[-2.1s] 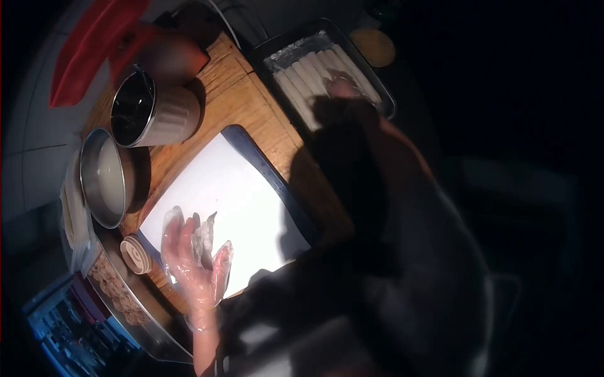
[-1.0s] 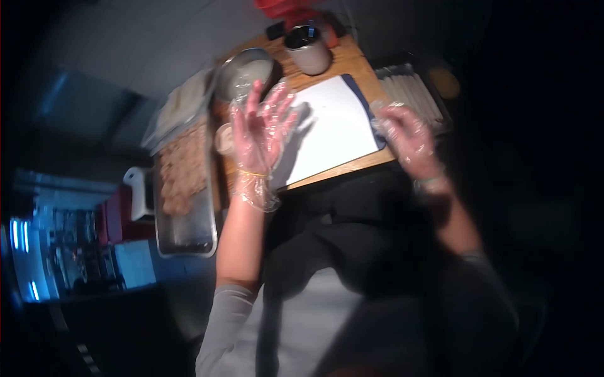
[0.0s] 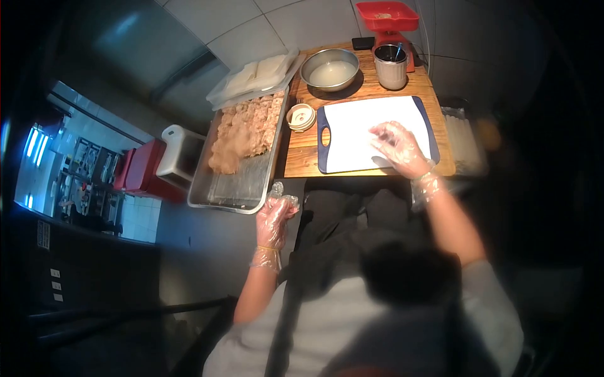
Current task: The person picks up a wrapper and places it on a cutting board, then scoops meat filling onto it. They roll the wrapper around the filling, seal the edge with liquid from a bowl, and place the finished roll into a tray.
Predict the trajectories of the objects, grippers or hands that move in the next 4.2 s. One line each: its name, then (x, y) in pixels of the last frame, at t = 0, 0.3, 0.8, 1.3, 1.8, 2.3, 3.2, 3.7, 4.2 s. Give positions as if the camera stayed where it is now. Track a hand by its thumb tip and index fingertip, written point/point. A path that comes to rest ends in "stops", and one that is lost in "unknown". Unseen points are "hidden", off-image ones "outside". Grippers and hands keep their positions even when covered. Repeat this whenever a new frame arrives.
clear plastic glove: hidden hidden hidden (341, 144) (420, 115) (387, 89) (365, 81) (350, 69) hidden
left hand: (282, 200)/(281, 204) (296, 189)/(299, 192) (311, 91)/(324, 93) (343, 120)/(346, 117) (244, 161)/(273, 142) (317, 169)/(294, 124) (231, 80)/(227, 78) (228, 59)/(227, 55) unknown
right hand: (373, 144)/(373, 133) (360, 139)/(357, 122) (340, 140)/(340, 137) (353, 140)/(356, 135) (442, 92)/(441, 86) (394, 64)/(386, 59) (377, 97)/(374, 90) (365, 83)/(353, 70) unknown

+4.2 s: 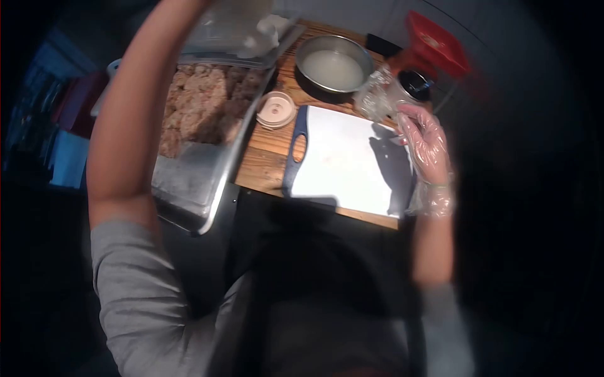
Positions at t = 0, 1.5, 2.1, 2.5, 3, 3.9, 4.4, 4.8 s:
round white wrapper: hidden (340, 193) (337, 202) (340, 208) (350, 154) (347, 226) (340, 222) (347, 188)

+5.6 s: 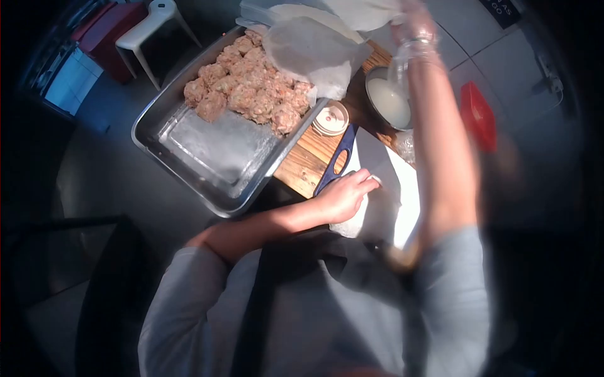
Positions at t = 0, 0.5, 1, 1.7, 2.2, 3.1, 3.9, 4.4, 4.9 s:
round white wrapper: (361, 212) (364, 211) (368, 207) (374, 204) (409, 187) (373, 198) (360, 210) (374, 209) (371, 192)
round white wrapper: (354, 11) (313, 26) stops
translucent plastic cover sheet: (313, 57) (320, 58) (325, 14) (317, 29) stops
portion of meat filling: hidden hidden hidden (211, 107) (211, 107) (211, 107) (210, 109) (222, 142) (444, 154)
left hand: (360, 196)/(376, 187) (359, 198)/(375, 189) (359, 197)/(375, 185) (378, 194)/(397, 182) (412, 185)/(419, 177) (344, 202)/(351, 192) (345, 189)/(353, 177) (341, 194)/(346, 181) (339, 195)/(344, 187)
right hand: (392, 8)/outside (339, 59)/(346, 49) outside (418, 201)/(415, 173) (462, 207)/(463, 201) (405, 225)/(410, 214) (213, 112)/(199, 110) (228, 148)/(203, 133) (439, 175)/(448, 137)

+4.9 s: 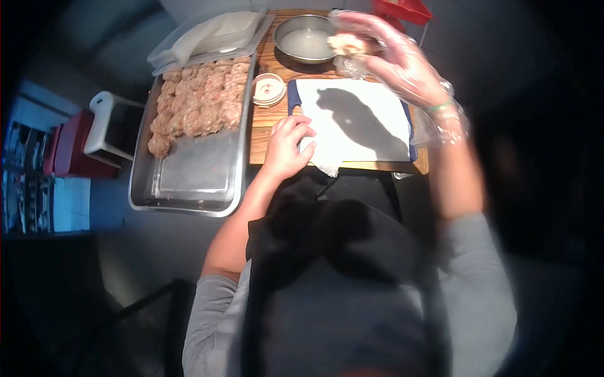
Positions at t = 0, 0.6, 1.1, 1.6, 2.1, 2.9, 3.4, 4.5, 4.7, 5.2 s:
portion of meat filling: (347, 43) (372, 124) (370, 129) (369, 131) (373, 131) (397, 135) (379, 133) (326, 125) (324, 125) (328, 128)
left hand: (311, 146)/(311, 136) (374, 142)/(369, 111) (363, 134)/(362, 130) (362, 139)/(360, 119) (357, 143)/(363, 113) (395, 142)/(396, 133) (365, 140)/(367, 130) (324, 129)/(325, 107) (322, 129)/(322, 106) (323, 134)/(318, 126)
right hand: (354, 62)/(335, 27) (376, 140)/(370, 110) (384, 136)/(382, 129) (383, 137)/(377, 119) (396, 139)/(393, 124) (404, 136)/(404, 128) (402, 137)/(401, 123) (335, 140)/(335, 121) (333, 140)/(332, 123) (339, 136)/(341, 121)

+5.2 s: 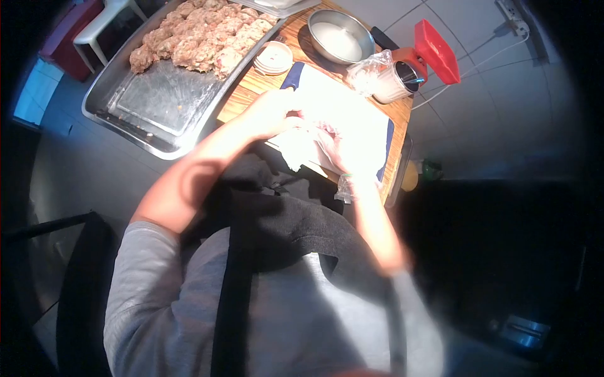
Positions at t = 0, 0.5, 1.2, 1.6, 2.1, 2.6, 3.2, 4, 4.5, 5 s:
round white wrapper: (314, 137) (314, 137) (314, 137) (314, 137) (314, 137) (314, 137) (314, 137) (339, 105) (333, 129) (316, 117)
portion of meat filling: (311, 123) (307, 119) (330, 131) (340, 141) (363, 153) (340, 144) (340, 144) hidden hidden hidden
left hand: (306, 125)/(304, 116) (298, 128)/(308, 98) (328, 133)/(335, 113) (340, 137)/(349, 121) (375, 145)/(372, 141) (331, 142)/(356, 116) (286, 153)/(304, 134) (321, 87)/(320, 75) (332, 136)/(333, 125) (322, 95)/(341, 95)
right hand: (319, 134)/(327, 122) (303, 129)/(311, 114) (338, 145)/(344, 135) (356, 154)/(360, 138) (369, 166)/(371, 148) (377, 174)/(386, 153) (370, 192)/(392, 175) (381, 140)/(389, 134) (345, 145)/(350, 133) (320, 138)/(325, 121)

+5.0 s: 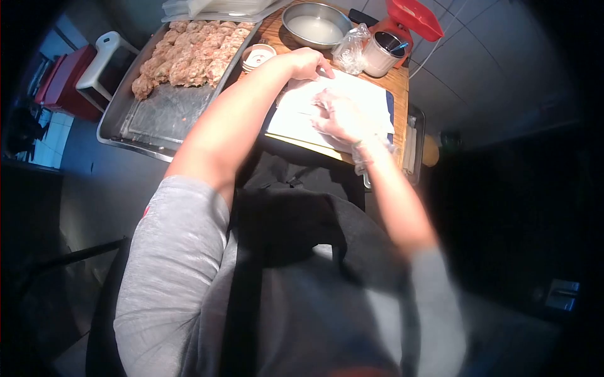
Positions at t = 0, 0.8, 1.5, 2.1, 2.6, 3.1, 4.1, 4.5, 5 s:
round white wrapper: (316, 106) (320, 106) (323, 106) (332, 108) (334, 110) (333, 112) (327, 126) (331, 122) (336, 108)
left hand: (314, 82)/(332, 78) (327, 80)/(342, 77) (341, 79)/(349, 76) (339, 80)/(347, 75) (339, 80)/(347, 74) (341, 132)/(340, 113) (294, 131)/(296, 120) (320, 128)/(327, 116) (331, 117)/(335, 98)
right hand: (317, 120)/(318, 104) (311, 114)/(311, 99) (320, 120)/(323, 112) (362, 131)/(359, 96) (374, 135)/(375, 109) (353, 134)/(357, 121) (364, 145)/(364, 136) (348, 132)/(346, 121) (350, 119)/(348, 110)

